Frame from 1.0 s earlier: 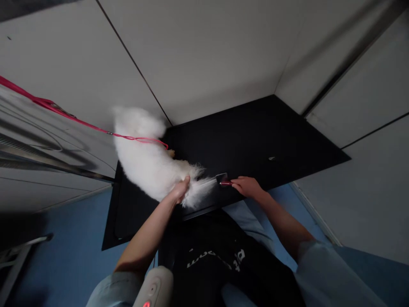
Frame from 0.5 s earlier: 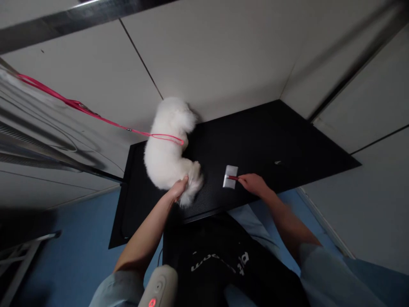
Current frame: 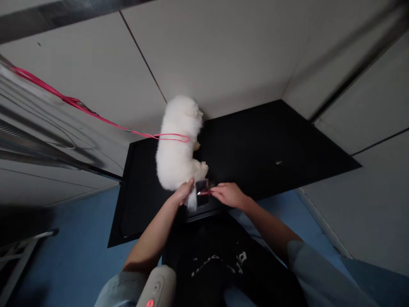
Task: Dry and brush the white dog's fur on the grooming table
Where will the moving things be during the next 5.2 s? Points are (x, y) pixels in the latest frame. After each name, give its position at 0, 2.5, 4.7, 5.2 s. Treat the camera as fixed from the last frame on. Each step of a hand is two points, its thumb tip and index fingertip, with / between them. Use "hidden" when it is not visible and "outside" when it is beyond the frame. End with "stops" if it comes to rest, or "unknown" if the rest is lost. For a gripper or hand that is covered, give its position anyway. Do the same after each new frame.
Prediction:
slicker brush with red handle: (204, 192) (186, 214) (192, 215) (188, 187)
left hand: (192, 179)/(200, 186) (168, 182)/(163, 174) (171, 167)/(173, 166) (174, 165)/(177, 160)
right hand: (220, 189)/(218, 189) (182, 217)/(182, 220) (192, 221)/(192, 224) (189, 203)/(188, 206)

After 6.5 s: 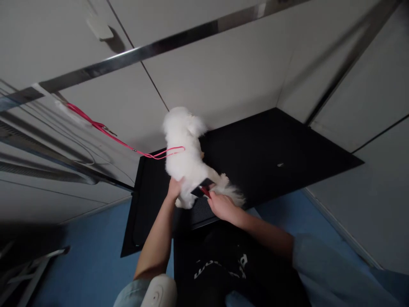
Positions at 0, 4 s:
right hand: (210, 202)/(212, 201) (203, 197)/(204, 203)

